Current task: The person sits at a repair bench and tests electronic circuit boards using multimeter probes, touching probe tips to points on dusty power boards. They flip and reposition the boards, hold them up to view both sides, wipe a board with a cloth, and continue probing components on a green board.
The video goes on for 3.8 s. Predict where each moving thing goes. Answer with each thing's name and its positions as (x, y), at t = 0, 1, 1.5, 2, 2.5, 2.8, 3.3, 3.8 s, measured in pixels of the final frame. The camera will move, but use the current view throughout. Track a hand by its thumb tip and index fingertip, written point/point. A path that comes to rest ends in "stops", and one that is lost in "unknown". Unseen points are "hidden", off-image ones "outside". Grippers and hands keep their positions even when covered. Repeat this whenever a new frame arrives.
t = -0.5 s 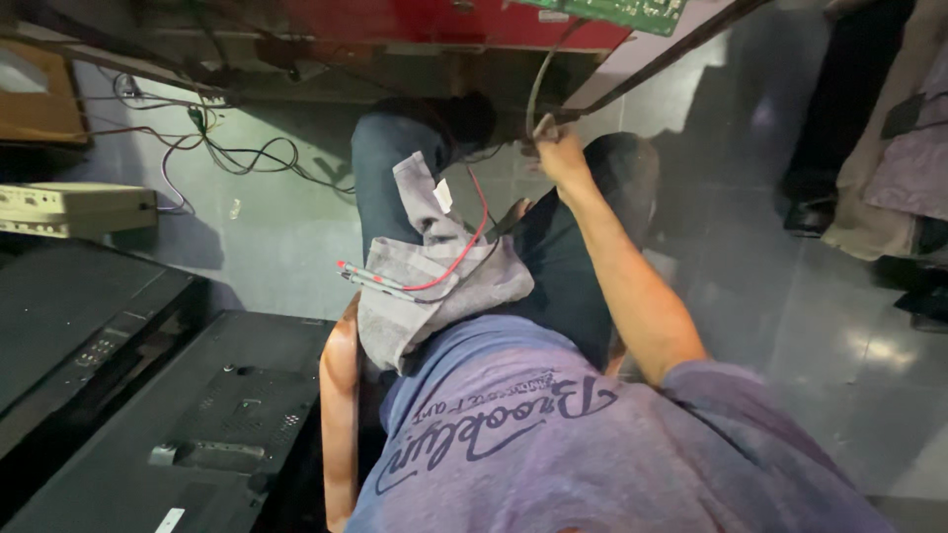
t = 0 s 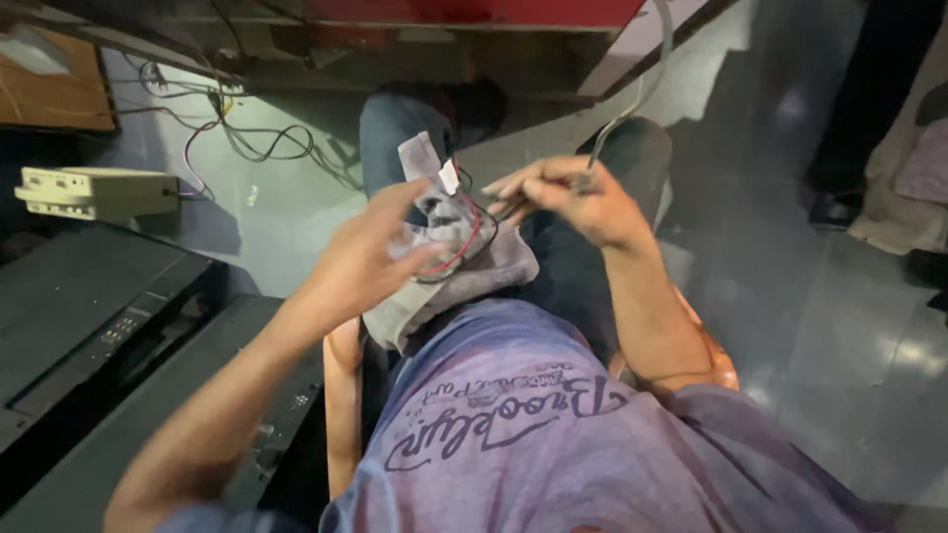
long dark power cord: (489, 219) (467, 174) (513, 237) (296, 123) (437, 130) (443, 120) (549, 214) (643, 343)
short gray cable with connector: (643, 89) (463, 37) stops
left hand: (435, 250)/(423, 188) (246, 228)/(235, 146) (513, 282)/(524, 202) (9, 118)/(28, 122) (6, 136)/(28, 145) outside/(13, 115) (158, 23)/(158, 38) outside
right hand: (533, 185)/(509, 191) (694, 161)/(687, 130) (513, 248)/(532, 225) (807, 81)/(788, 84) outside outside outside outside

